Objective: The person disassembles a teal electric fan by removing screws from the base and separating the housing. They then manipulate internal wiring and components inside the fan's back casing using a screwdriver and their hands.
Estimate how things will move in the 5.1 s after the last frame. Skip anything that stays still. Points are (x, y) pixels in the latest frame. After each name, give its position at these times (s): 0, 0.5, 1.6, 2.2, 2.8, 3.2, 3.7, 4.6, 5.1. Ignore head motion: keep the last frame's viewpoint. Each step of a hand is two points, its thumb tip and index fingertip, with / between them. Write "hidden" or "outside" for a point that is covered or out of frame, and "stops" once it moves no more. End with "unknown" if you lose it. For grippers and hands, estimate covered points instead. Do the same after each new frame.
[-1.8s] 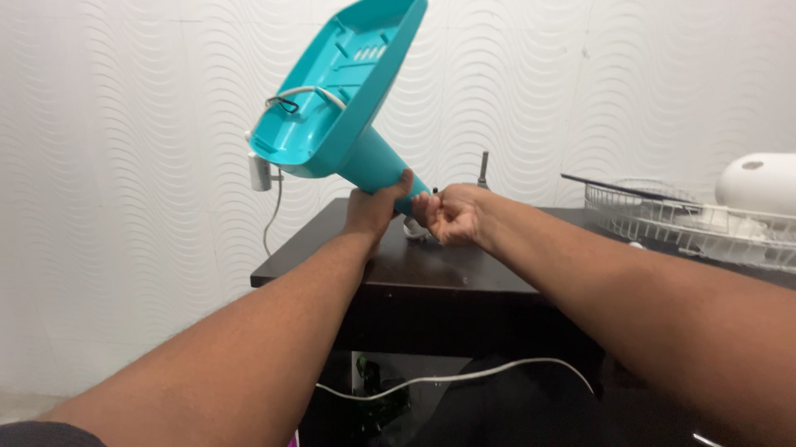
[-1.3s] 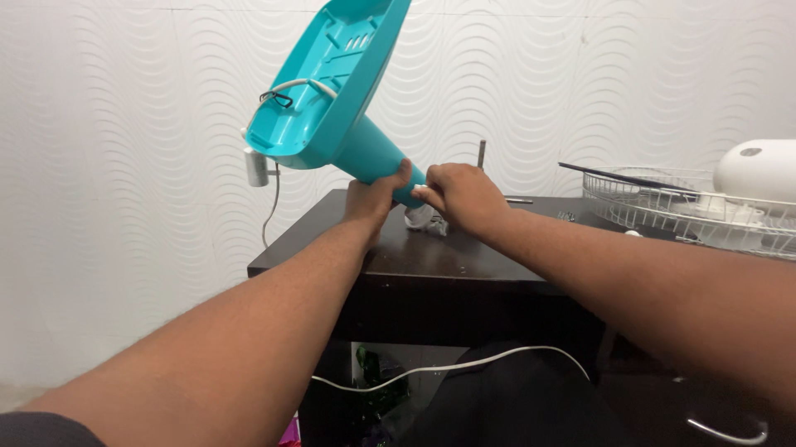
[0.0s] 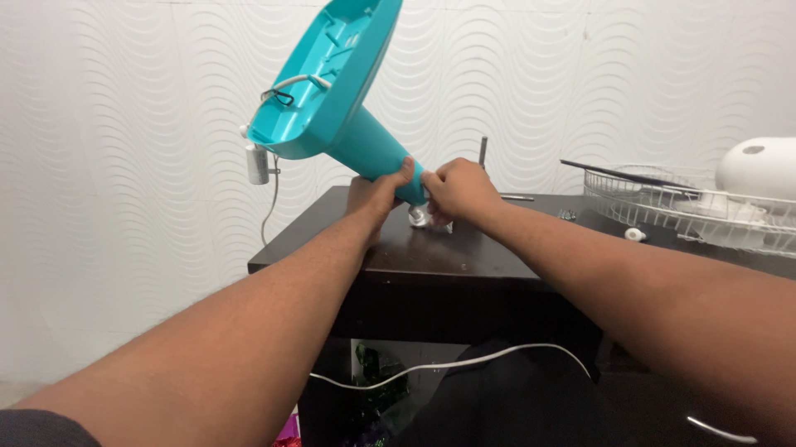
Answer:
teal fan base housing: (336, 97) (347, 94) (346, 94) (355, 101) (358, 94) (369, 97) (385, 101) (351, 118) (355, 123)
left hand: (412, 160)/(404, 174) (414, 166)/(407, 178) (412, 165)/(409, 172) (419, 171)/(414, 178) (417, 173)/(410, 178) (421, 173)/(406, 177) (426, 178)/(421, 183) (437, 193)/(429, 186) (449, 202)/(442, 191)
right hand: (425, 176)/(433, 202) (431, 177)/(419, 193) (432, 174)/(427, 204) (428, 184)/(436, 194) (427, 177)/(427, 209) (436, 178)/(425, 205) (438, 177)/(429, 199) (408, 196)/(446, 126) (389, 164)/(426, 91)

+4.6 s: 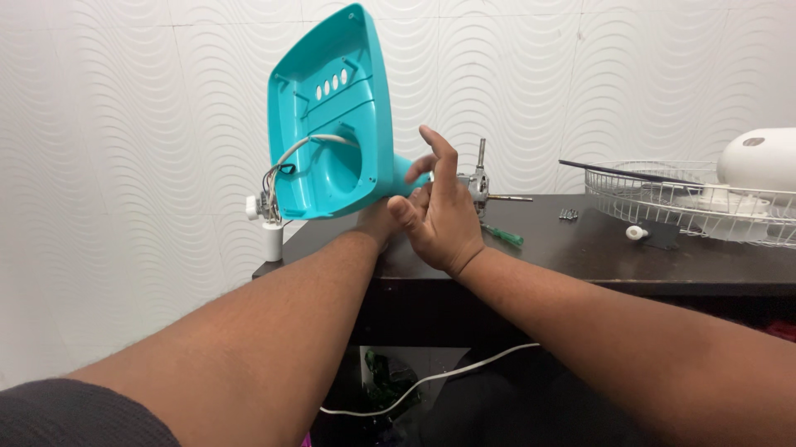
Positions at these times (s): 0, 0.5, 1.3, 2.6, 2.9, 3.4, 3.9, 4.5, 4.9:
teal fan base housing: (336, 124) (337, 131) (363, 158) (374, 163) (382, 164) (405, 158) (405, 158) (405, 158) (416, 165)
black switch block with white buttons: (260, 206) (260, 206) (260, 206) (258, 171) (286, 171) (369, 179) (379, 179) (407, 158) (410, 155)
left hand: (427, 196)/(419, 189) (440, 205)/(432, 193) (352, 197)/(341, 232) (262, 175)/(246, 143) (277, 146)/(261, 135) (347, 159)/(352, 165) (359, 167)/(361, 171) (383, 161)/(372, 163) (398, 115)/(347, 83)
right hand: (393, 204)/(431, 130) (374, 172)/(406, 96) (434, 202)/(447, 153) (416, 194)/(450, 161) (420, 188)/(458, 154) (405, 208)/(423, 150) (390, 203)/(397, 162) (427, 167)/(435, 173) (431, 166)/(439, 174)

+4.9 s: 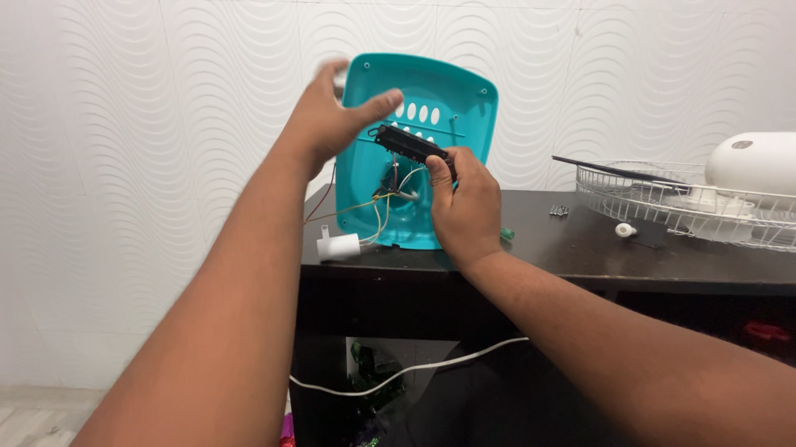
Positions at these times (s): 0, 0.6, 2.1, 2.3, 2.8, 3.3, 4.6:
teal fan base housing: (415, 155) (397, 157) (379, 148) (380, 149) (382, 149) (396, 152) (409, 160)
black switch block with white buttons: (410, 144) (397, 120) (376, 101) (382, 101) (383, 102) (395, 109) (410, 119)
left hand: (399, 105)/(348, 71) (343, 100)/(354, 125) (365, 116)/(342, 116) (367, 117)/(347, 119) (365, 122)/(346, 124) (405, 109)/(399, 63) (415, 124)/(414, 113)
right hand: (431, 157)/(439, 166) (425, 123)/(431, 132) (409, 95)/(448, 84) (404, 98)/(455, 71) (402, 102)/(426, 103) (410, 111)/(436, 114) (520, 228)/(533, 224)

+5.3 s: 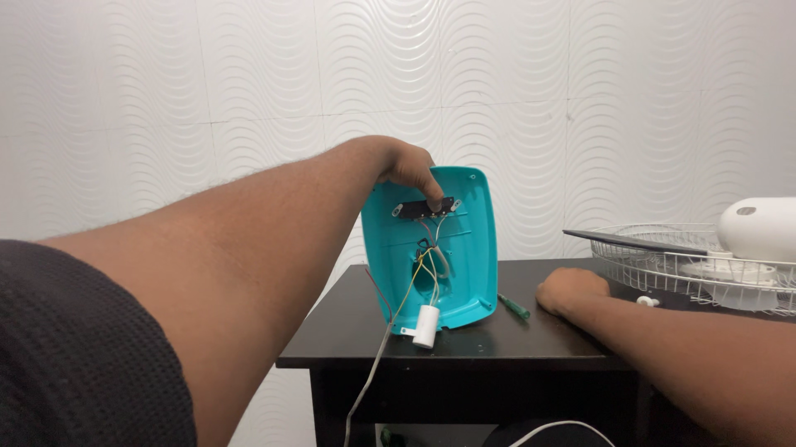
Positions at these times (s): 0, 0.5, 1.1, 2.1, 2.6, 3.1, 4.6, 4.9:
right hand: (548, 289)/(560, 295) (544, 286)/(558, 289) (585, 264)/(584, 267) (572, 271)/(567, 276) (567, 286)/(570, 287) (564, 289)/(571, 284) (570, 291)/(573, 291) (561, 290)/(574, 286)

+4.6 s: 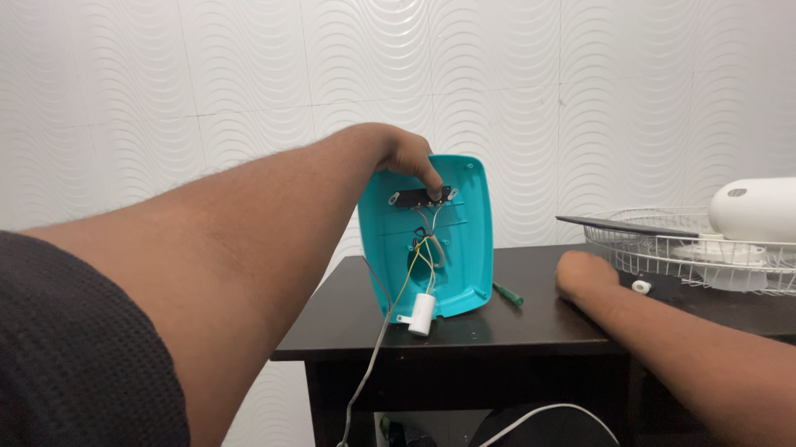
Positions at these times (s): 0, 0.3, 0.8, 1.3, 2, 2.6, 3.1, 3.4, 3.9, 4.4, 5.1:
teal fan base housing: (427, 237) (425, 235) (426, 235) (425, 235) (424, 235) (424, 233) (424, 232) (423, 234) (424, 233) (423, 234) (403, 226)
black switch block with white buttons: (423, 196) (422, 194) (422, 195) (421, 194) (421, 195) (421, 194) (421, 193) (421, 195) (420, 193) (418, 194) (388, 191)
green-handled screwdriver: (507, 293) (507, 293) (507, 293) (507, 293) (507, 293) (507, 293) (507, 293) (507, 293) (507, 293) (507, 293) (492, 291)
left hand: (433, 202)/(425, 185) (433, 199)/(426, 185) (435, 199)/(425, 185) (432, 199)/(423, 185) (433, 198)/(423, 183) (433, 196)/(423, 182) (432, 197)/(422, 181) (432, 198)/(421, 181) (432, 197)/(422, 181) (431, 198)/(420, 181) (399, 189)/(390, 178)
right hand: (567, 277)/(569, 277) (558, 277)/(571, 272) (559, 265)/(572, 272) (547, 256)/(546, 252) (518, 284)/(520, 283) (521, 284)/(523, 284) (527, 261)/(521, 262) (530, 253)/(524, 254) (531, 253)/(529, 250) (526, 260)/(518, 257) (503, 286)/(519, 289)

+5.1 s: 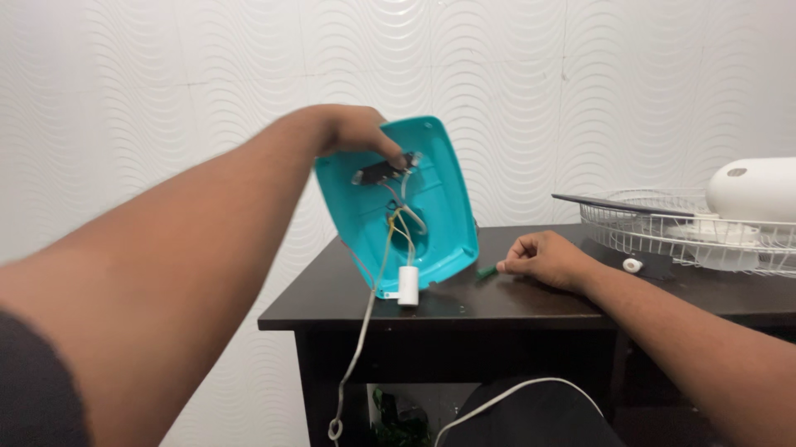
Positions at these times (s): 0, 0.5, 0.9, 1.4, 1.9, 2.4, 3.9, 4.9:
teal fan base housing: (400, 206) (329, 228) (320, 240) (327, 230) (331, 231) (335, 234) (341, 233) (358, 229)
black switch block with white buttons: (386, 170) (284, 222) (274, 242) (279, 231) (282, 232) (284, 234) (294, 235) (314, 229)
grey metal fan motor: hidden (458, 232) (458, 232) (459, 222) (451, 216) (449, 223) (452, 231) (453, 232)
green-handled screwdriver: (489, 272) (486, 272) (468, 272) stops
left hand: (397, 168)/(389, 157) (285, 211)/(293, 213) (271, 228)/(283, 231) (275, 219)/(290, 221) (281, 217)/(293, 222) (281, 221)/(295, 225) (291, 221)/(298, 227) (314, 219)/(316, 221)
right hand: (501, 268)/(516, 271) (498, 263)/(514, 267) (524, 255)/(509, 257) (470, 211)/(469, 244) (431, 241)/(437, 235) (464, 208)/(481, 210) (473, 226)/(489, 233) (476, 222)/(492, 229)

